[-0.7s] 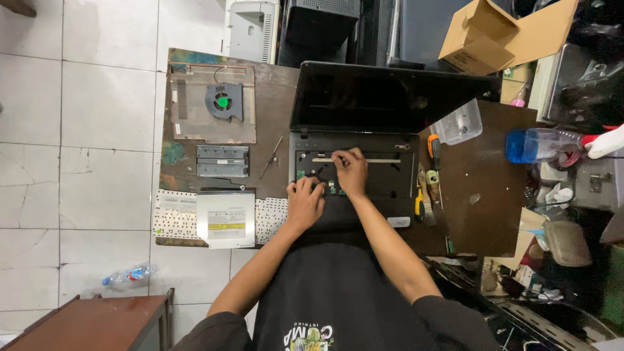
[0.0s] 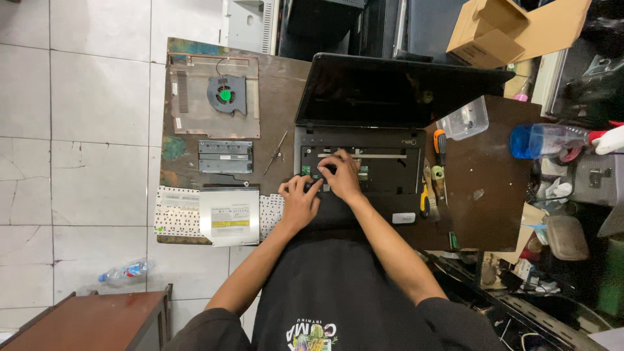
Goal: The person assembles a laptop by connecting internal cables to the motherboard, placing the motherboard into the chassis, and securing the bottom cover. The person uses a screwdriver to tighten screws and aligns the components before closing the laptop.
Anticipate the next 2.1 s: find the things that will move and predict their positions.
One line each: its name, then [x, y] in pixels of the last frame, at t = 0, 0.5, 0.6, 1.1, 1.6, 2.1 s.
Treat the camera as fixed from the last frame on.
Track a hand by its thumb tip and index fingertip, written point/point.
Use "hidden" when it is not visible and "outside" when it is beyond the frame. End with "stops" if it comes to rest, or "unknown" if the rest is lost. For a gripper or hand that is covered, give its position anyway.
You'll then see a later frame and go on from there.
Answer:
left hand: [314, 200]/[323, 187] [315, 200]/[323, 187] [314, 199]/[323, 187] [314, 198]/[324, 187] [315, 198]/[324, 187] [316, 195]/[321, 170]
right hand: [321, 174]/[322, 171] [320, 173]/[322, 168] [321, 173]/[322, 168] [323, 172]/[323, 170] [321, 175]/[321, 170] [384, 182]/[386, 177]

